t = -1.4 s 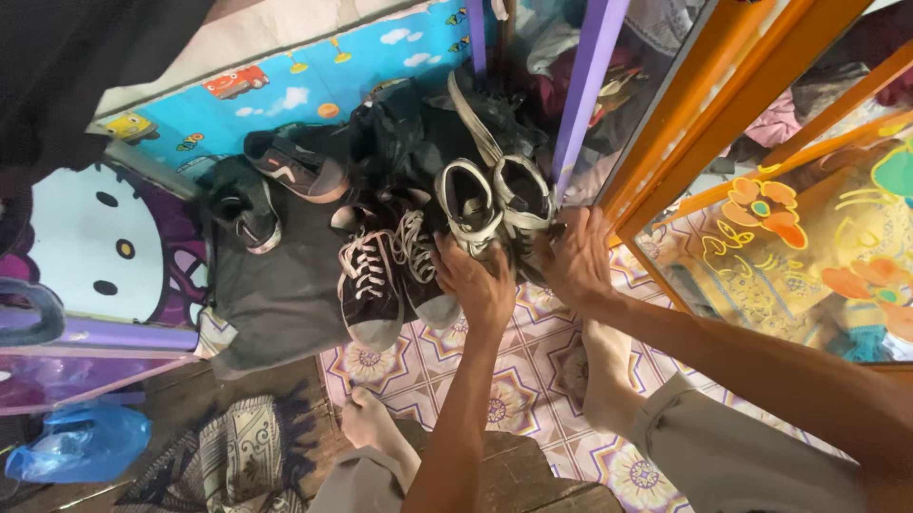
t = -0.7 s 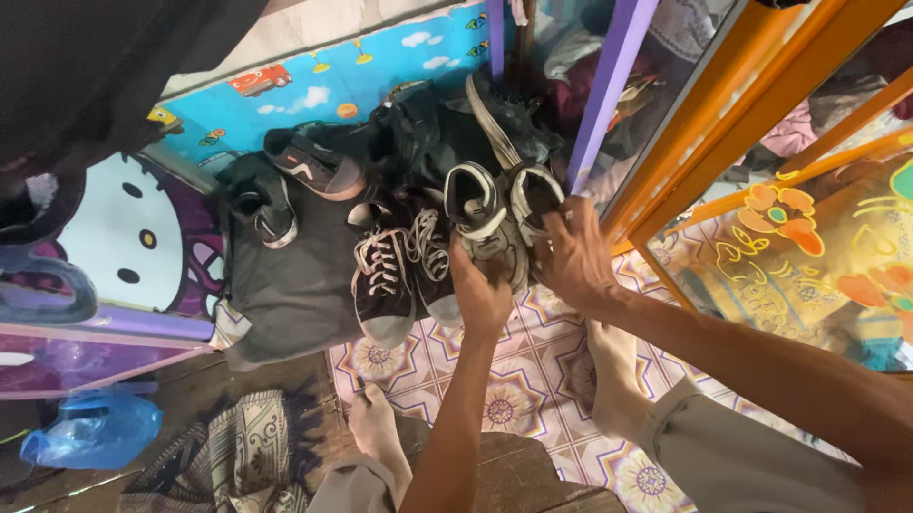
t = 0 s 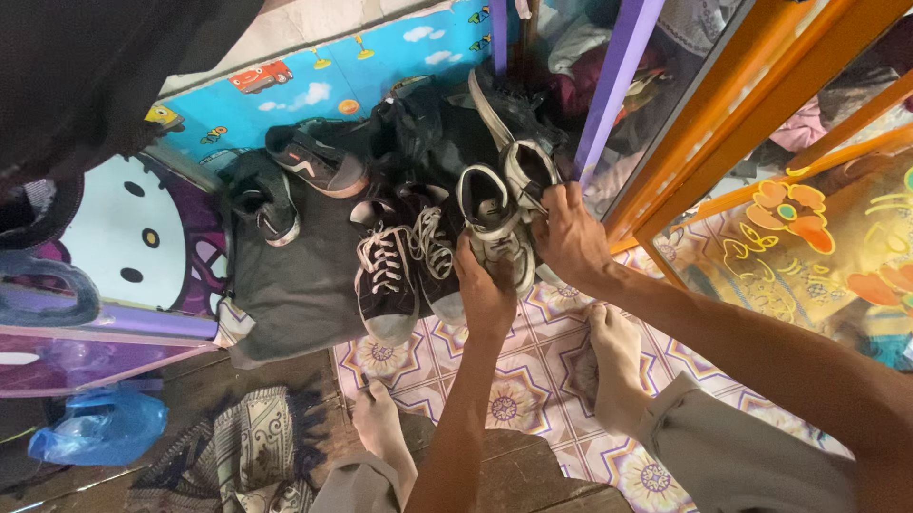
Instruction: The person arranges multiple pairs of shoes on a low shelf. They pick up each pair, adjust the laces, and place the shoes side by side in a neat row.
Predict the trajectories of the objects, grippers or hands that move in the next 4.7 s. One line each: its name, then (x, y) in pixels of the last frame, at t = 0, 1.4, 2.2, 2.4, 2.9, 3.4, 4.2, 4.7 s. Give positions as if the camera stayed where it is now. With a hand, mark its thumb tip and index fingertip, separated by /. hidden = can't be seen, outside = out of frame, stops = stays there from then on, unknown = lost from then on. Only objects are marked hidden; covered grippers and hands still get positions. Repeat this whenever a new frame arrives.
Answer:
white velcro sneaker: (534, 192) (551, 210) stops
black canvas sneaker with white laces: (384, 274) (346, 275) (296, 291) (274, 298) (182, 328) stops
black canvas sneaker with white laces: (435, 254) (424, 270) (403, 258) (396, 254) (374, 242) stops
black strap shoe: (407, 123) (407, 123) hidden hidden hidden (382, 167) (333, 277) (356, 278)
left hand: (508, 258)/(468, 232) (385, 244)/(359, 227) (335, 234)/(332, 232) (344, 237)/(342, 236) (369, 230)/(368, 232) (336, 209)/(349, 204) (369, 289)/(290, 304) (360, 302)/(272, 313)
right hand: (539, 220)/(550, 203) (401, 238)/(399, 212) (416, 253)/(416, 246) (418, 242)/(417, 235) (402, 202)/(399, 195) (376, 202)/(371, 182) (395, 291)/(409, 260) (407, 231)/(394, 217)

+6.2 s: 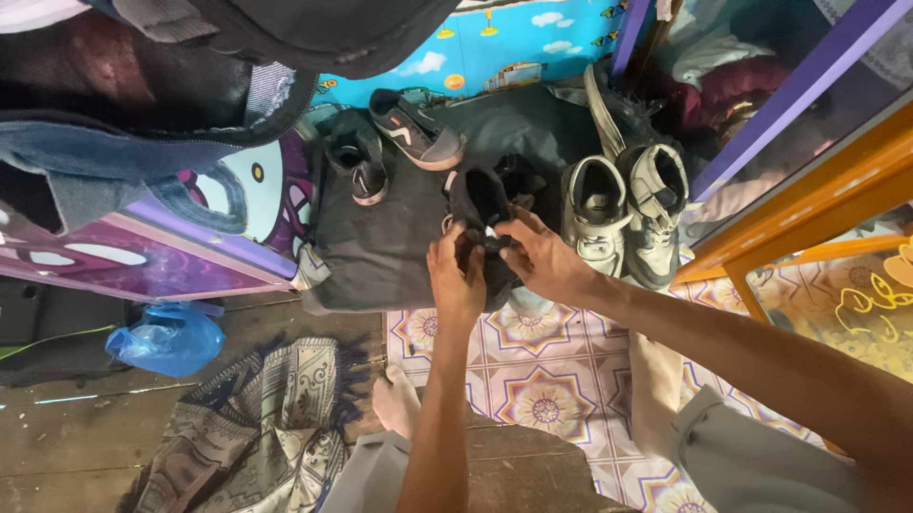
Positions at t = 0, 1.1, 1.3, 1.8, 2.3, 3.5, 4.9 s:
left hand: (478, 249)/(462, 223) (482, 264)/(481, 247) (484, 254)/(480, 218) (464, 243)/(467, 224) (500, 233)/(493, 215) (477, 237)/(465, 238) (474, 247)/(461, 219)
right hand: (503, 255)/(500, 227) (502, 255)/(507, 224) (510, 256)/(510, 221) (517, 241)/(516, 220) (517, 246)/(516, 219) (520, 237)/(510, 264) (484, 235)/(480, 227)

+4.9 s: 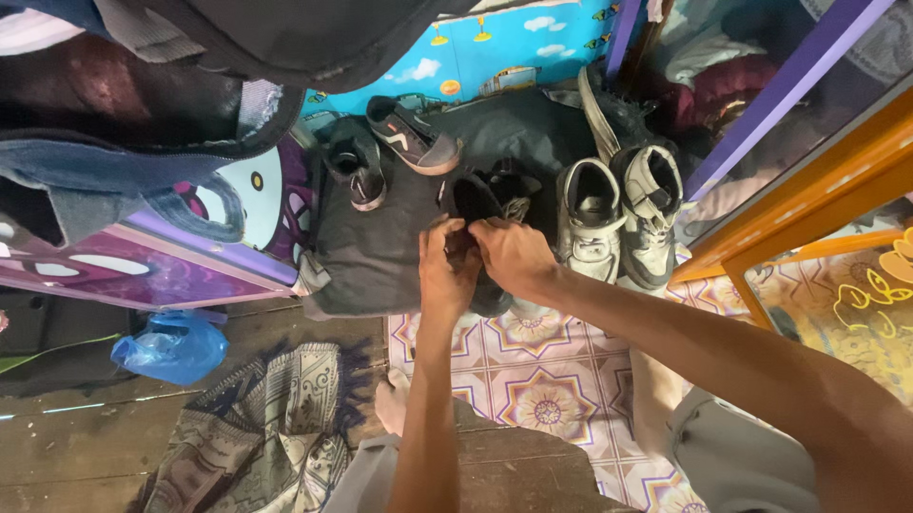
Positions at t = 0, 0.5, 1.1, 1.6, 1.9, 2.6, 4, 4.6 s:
black strap shoe: (476, 235) (474, 234) (480, 234) (479, 237) (479, 236) (480, 235) (494, 227) (514, 226)
left hand: (470, 252)/(456, 224) (466, 265)/(457, 244) (475, 271)/(469, 254) (478, 279)/(471, 273) (490, 285)/(483, 268) (485, 269)/(481, 253) (498, 259)/(495, 238) (516, 252)/(512, 237)
right hand: (480, 240)/(476, 232) (492, 250)/(484, 229) (504, 277)/(509, 248) (499, 287)/(496, 253) (500, 280)/(504, 258) (525, 255)/(535, 247) (543, 256)/(552, 245) (544, 272)/(553, 258)

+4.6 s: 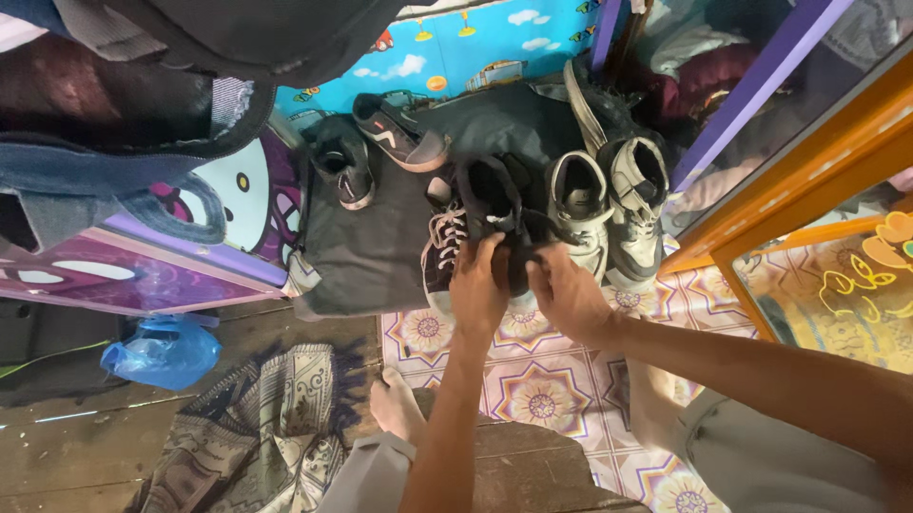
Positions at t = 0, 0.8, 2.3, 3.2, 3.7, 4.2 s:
left hand: (502, 249)/(498, 234) (491, 249)/(483, 238) (541, 260)/(514, 238) (474, 233)/(471, 225) (481, 236)/(470, 221) (515, 254)/(468, 215)
right hand: (531, 269)/(540, 254) (526, 261)/(522, 240) (531, 245)/(543, 226) (502, 236)/(503, 219) (511, 239)/(505, 214) (523, 246)/(516, 220)

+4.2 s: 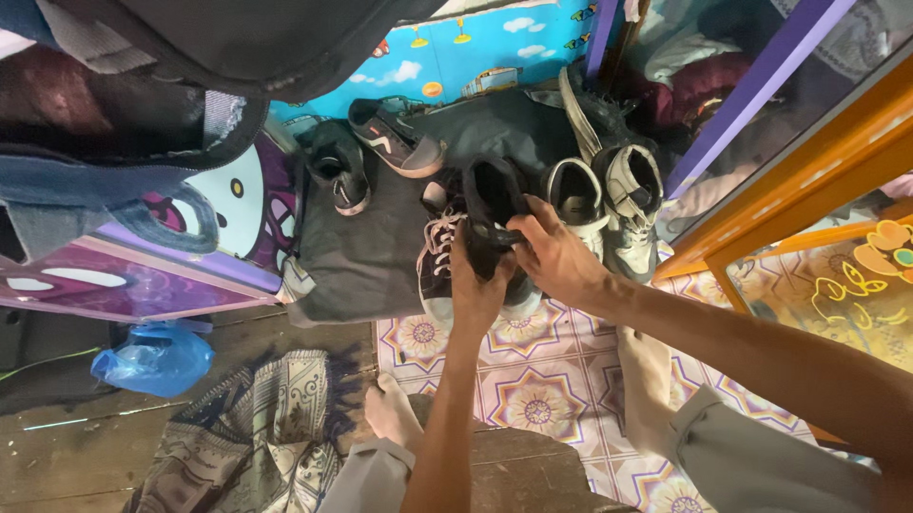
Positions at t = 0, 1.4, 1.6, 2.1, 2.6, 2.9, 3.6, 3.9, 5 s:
black strap shoe: (494, 221) (527, 234) (530, 236) (525, 241) stops
black shoe with pale sole: (592, 114) (592, 114) (592, 114) (592, 114) (594, 112) (589, 111) (584, 89) (544, 59) (426, 239)
left hand: (511, 257)/(464, 218) (530, 218)/(518, 188) (530, 210)/(525, 181) (557, 154)/(562, 129) (587, 142)/(571, 133) (583, 145)/(576, 151) (575, 121)/(568, 111) (545, 101)/(518, 78) (419, 283)/(420, 271)
right hand: (519, 248)/(512, 223) (547, 216)/(541, 194) (541, 204)/(539, 190) (584, 140)/(592, 129) (599, 140)/(624, 135) (589, 149)/(628, 140) (585, 132)/(609, 106) (586, 104)/(589, 74) (458, 232)/(443, 204)

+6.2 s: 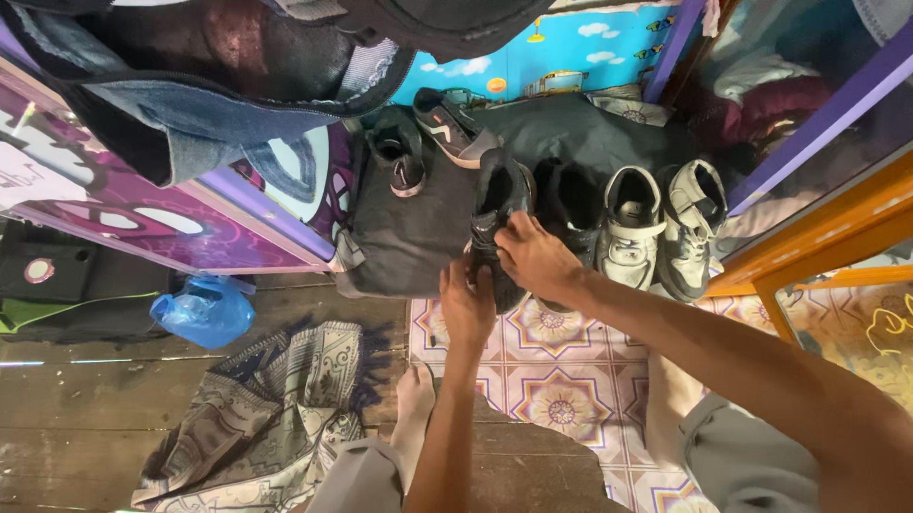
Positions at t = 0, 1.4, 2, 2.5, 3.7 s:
left hand: (483, 268)/(473, 257) (468, 258)/(460, 241) (476, 261)/(470, 216) (481, 243)/(487, 223) (483, 250)/(469, 227)
right hand: (501, 254)/(505, 243) (493, 284)/(504, 271) (499, 262)/(498, 248) (510, 261)/(507, 238) (517, 252)/(512, 235)

